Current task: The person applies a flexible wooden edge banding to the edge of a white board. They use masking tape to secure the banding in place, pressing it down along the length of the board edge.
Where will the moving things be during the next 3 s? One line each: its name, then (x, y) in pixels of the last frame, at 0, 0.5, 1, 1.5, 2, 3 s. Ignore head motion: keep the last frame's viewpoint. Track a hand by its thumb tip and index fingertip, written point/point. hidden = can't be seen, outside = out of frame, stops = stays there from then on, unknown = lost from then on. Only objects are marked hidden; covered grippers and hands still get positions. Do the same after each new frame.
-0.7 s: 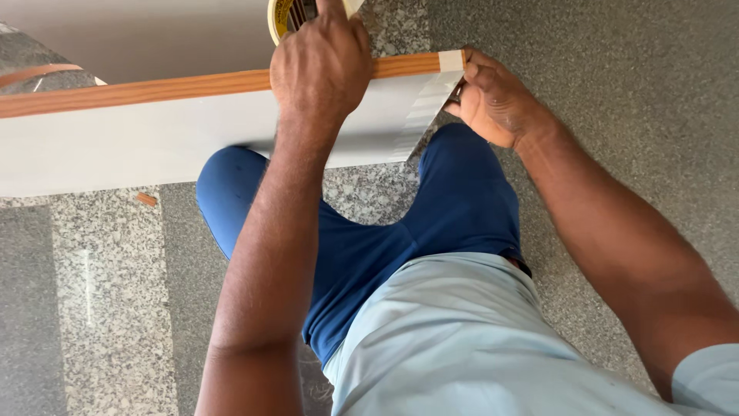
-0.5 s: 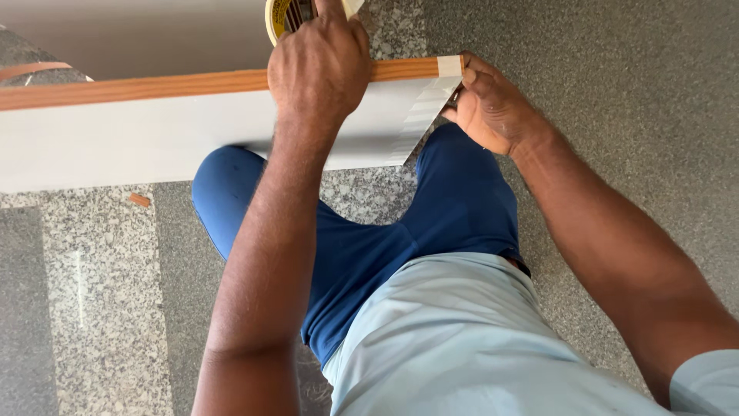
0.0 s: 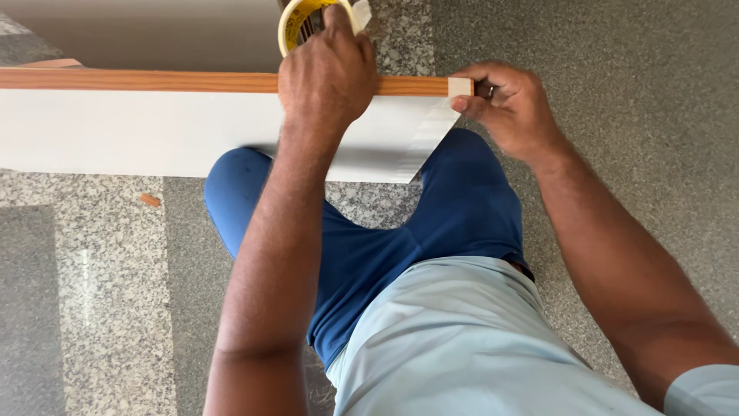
masking tape roll: (316, 25) (306, 21) (422, 161) (429, 173) (426, 166) (419, 177)
white board with wood edge banding: (229, 119) (226, 129) (242, 135) stops
left hand: (357, 35)/(337, 29) (361, 65)/(323, 14) (442, 186)/(444, 181) (438, 171)/(445, 199) (433, 166)/(446, 186) (425, 161)/(436, 192)
right hand: (455, 105)/(451, 86) (442, 118)/(435, 75) (442, 164)/(429, 131) (439, 97)/(436, 102) (430, 93)/(444, 93) (414, 125)/(398, 121)

